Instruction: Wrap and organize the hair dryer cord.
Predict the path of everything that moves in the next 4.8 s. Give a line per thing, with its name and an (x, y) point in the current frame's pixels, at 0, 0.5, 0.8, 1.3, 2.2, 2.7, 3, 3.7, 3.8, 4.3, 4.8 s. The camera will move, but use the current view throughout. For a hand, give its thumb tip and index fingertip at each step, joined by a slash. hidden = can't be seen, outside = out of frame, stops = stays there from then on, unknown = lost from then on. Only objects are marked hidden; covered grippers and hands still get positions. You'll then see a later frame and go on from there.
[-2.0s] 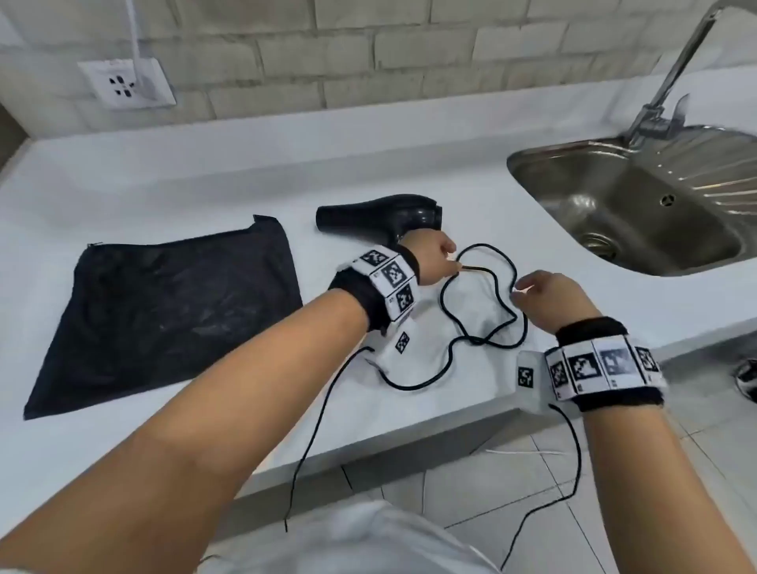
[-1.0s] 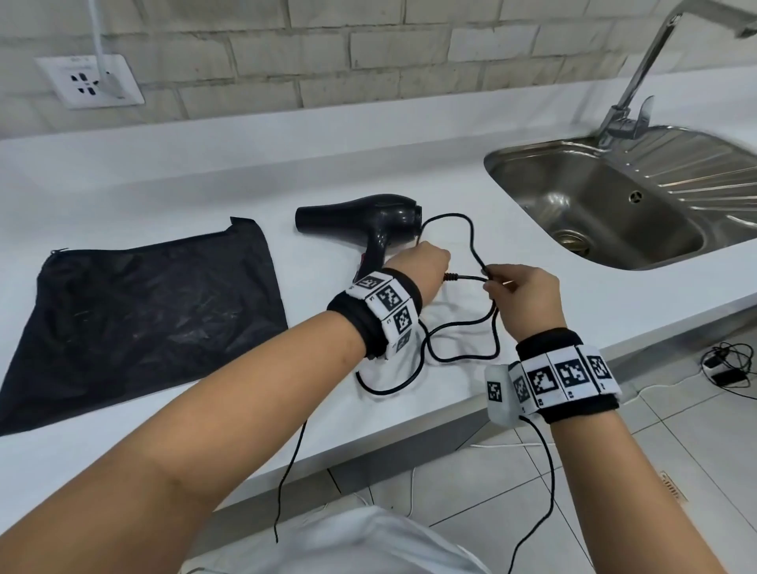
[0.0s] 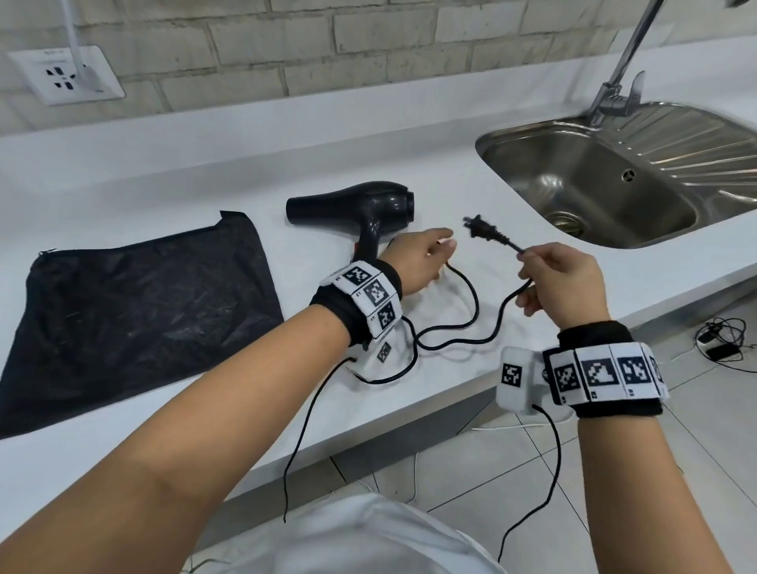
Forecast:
black hair dryer: (367, 209) (367, 209) (367, 209) (367, 209) (367, 209) (371, 195) (347, 254) (363, 237) (363, 232) (370, 232) (383, 227)
black power cord with plug: (467, 310) (449, 300) (437, 285) (462, 268) (451, 254) (422, 205) (392, 167) (373, 133) (366, 136) (364, 138) (391, 108)
left hand: (454, 242)/(452, 233) (411, 219)/(395, 217) (390, 203)/(378, 191) (390, 279)/(408, 267) (393, 334)/(414, 334) (383, 211)/(399, 226) (336, 123)/(361, 128) (327, 91)/(357, 65) (323, 85)/(348, 51) (349, 84)/(362, 69) (377, 71)/(413, 107)
right hand: (530, 258)/(517, 259) (473, 265)/(470, 263) (475, 281)/(458, 272) (507, 281)/(495, 265) (432, 282)/(433, 282) (382, 270)/(378, 235) (354, 238)/(354, 204) (402, 187)/(406, 142) (397, 198)/(392, 175) (396, 123)/(374, 131) (413, 86)/(398, 100)

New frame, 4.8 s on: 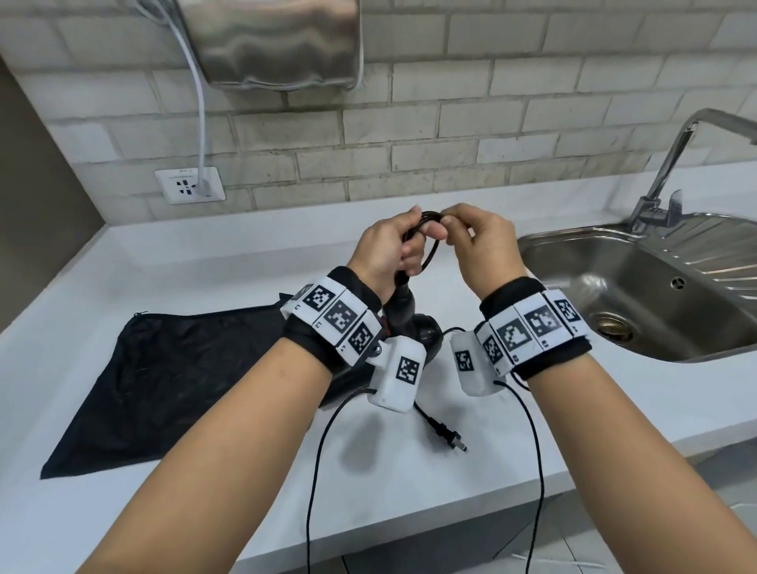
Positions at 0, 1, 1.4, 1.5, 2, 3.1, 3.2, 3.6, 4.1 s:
black power cord with plug: (426, 231) (412, 249) (422, 234) (421, 230) (398, 249) (413, 236) (411, 236) (409, 235) (410, 243)
left hand: (416, 205)/(443, 235) (408, 204)/(439, 230) (412, 198)/(442, 243) (407, 200)/(434, 234) (390, 208)/(413, 211) (400, 187)/(430, 238) (401, 194)/(425, 240) (396, 212)/(409, 219) (393, 207)/(398, 231)
right hand: (446, 214)/(433, 223) (433, 237)/(412, 237) (427, 210)/(418, 213) (429, 229)/(420, 241) (431, 280)/(419, 285) (405, 202)/(415, 216) (418, 200)/(410, 221) (425, 211)/(410, 213) (425, 230)/(419, 220)

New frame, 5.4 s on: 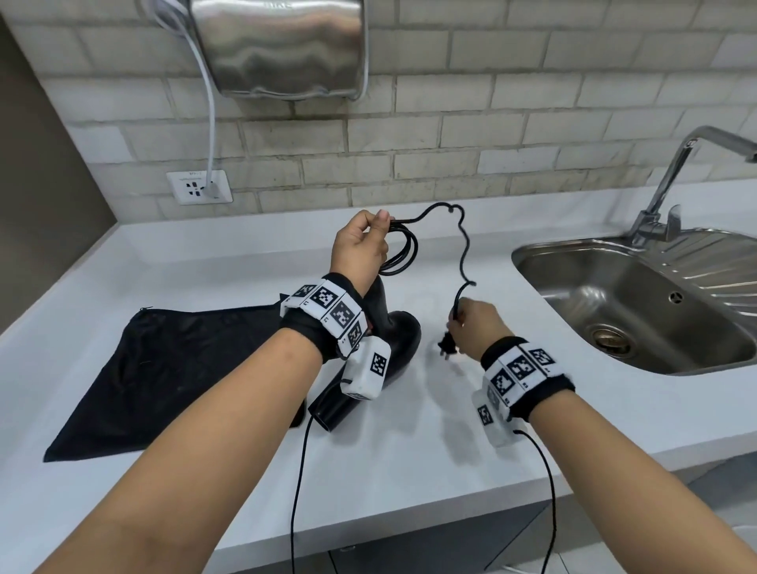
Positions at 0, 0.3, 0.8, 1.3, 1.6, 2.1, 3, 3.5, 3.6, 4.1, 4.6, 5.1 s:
black power cord with plug: (401, 246) (399, 246) (398, 246) (397, 246) (396, 247) (389, 241) (401, 255) (399, 252) (398, 252) (390, 253) (393, 253) (391, 261)
left hand: (382, 213)/(385, 233) (381, 212)/(385, 232) (385, 216)/(396, 228) (385, 216)/(395, 227) (378, 211)/(386, 226) (362, 205)/(378, 213) (393, 210)/(385, 232) (395, 211)/(379, 230) (392, 211)/(377, 229) (393, 219)/(368, 232) (398, 225)/(378, 227) (399, 229)/(380, 235)
right hand: (451, 319)/(450, 322) (465, 247)/(469, 248) (404, 245)/(407, 245) (400, 243)/(389, 232) (409, 263)/(410, 282) (459, 348)/(466, 354) (434, 312)/(432, 317) (396, 281)/(388, 275) (396, 275)/(385, 274) (400, 266)/(396, 275) (390, 268)/(385, 263) (394, 247)/(384, 258)

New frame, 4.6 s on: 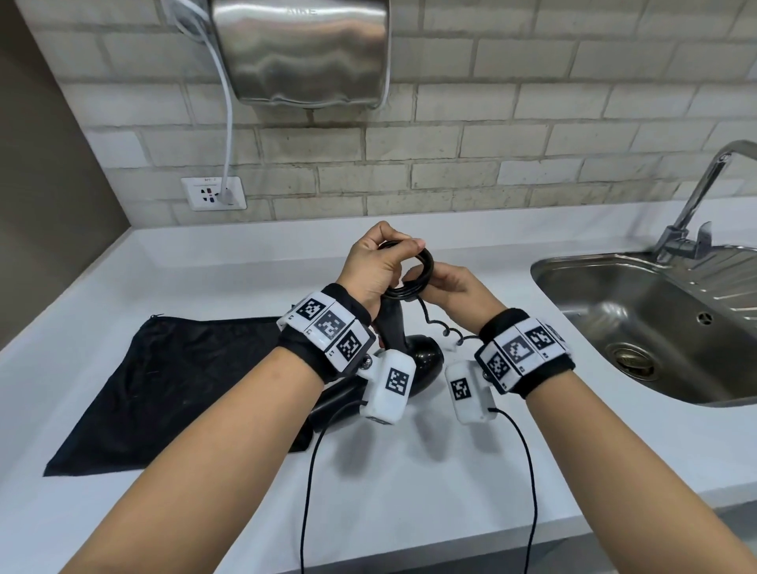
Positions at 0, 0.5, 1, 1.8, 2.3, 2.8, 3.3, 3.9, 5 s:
black power cord with plug: (413, 272) (411, 280) (418, 274) (405, 258) (409, 264) (410, 264) (411, 265) stops
left hand: (419, 244)/(399, 246) (421, 248)/(401, 255) (414, 224)/(420, 257) (386, 208)/(398, 248) (395, 224)/(392, 247) (396, 222)/(394, 247) (398, 222)/(394, 250) (394, 219)/(389, 249) (411, 226)/(412, 245)
right hand: (409, 287)/(404, 282) (413, 264)/(403, 275) (459, 159)/(449, 174) (412, 282)/(406, 279) (450, 313)/(465, 289) (412, 414)/(425, 415) (479, 383)/(480, 374) (443, 272)/(453, 262) (413, 257)/(413, 245)

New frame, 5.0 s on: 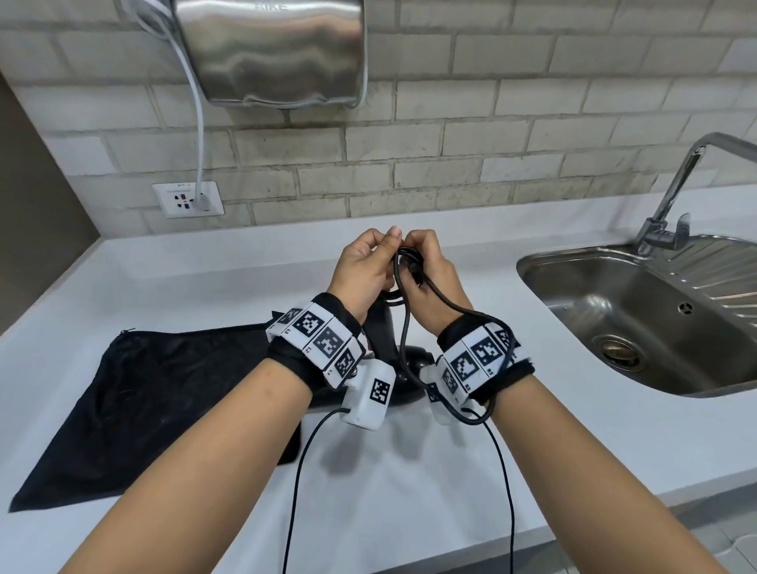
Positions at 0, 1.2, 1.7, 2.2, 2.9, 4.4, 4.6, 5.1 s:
black power cord with plug: (405, 270) (403, 277) (403, 276) (402, 281) (399, 254) (397, 274) stops
left hand: (397, 230)/(399, 250) (390, 227)/(396, 251) (400, 237)/(388, 249) (406, 243)/(389, 256) (390, 222)/(396, 244) (395, 236)/(386, 253) stops
right hand: (400, 262)/(400, 250) (414, 296)/(409, 307) (430, 338)/(428, 329) (414, 254)/(411, 271) (393, 260)/(394, 279) (487, 360)/(482, 355) (465, 311)/(461, 302) (407, 273)/(418, 265)

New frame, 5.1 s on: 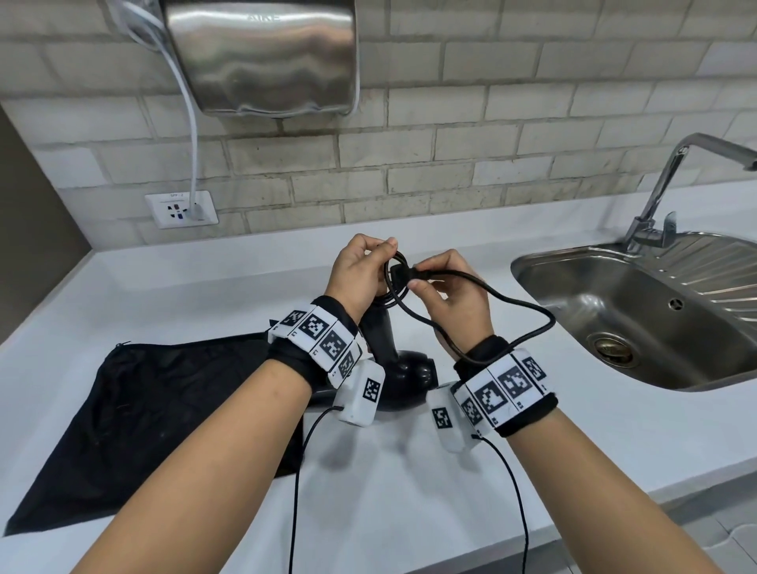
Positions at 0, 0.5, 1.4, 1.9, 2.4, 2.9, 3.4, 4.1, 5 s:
black power cord with plug: (397, 278) (397, 280) (397, 282) (395, 283) (396, 288) (400, 293) (404, 285) (398, 277) (396, 272)
left hand: (392, 240)/(386, 253) (402, 244)/(396, 253) (390, 236)/(395, 255) (388, 233)/(387, 258) (401, 254)/(387, 262) (402, 259)/(392, 266) (389, 240)/(400, 260) (396, 248)/(395, 252) (383, 240)/(391, 247)
right hand: (407, 279)/(418, 270) (392, 276)/(403, 271) (473, 351)/(478, 353) (404, 288)/(390, 283) (439, 310)/(431, 305) (421, 266)/(415, 276) (409, 230)/(408, 244) (433, 292)/(415, 285) (479, 329)/(469, 328)

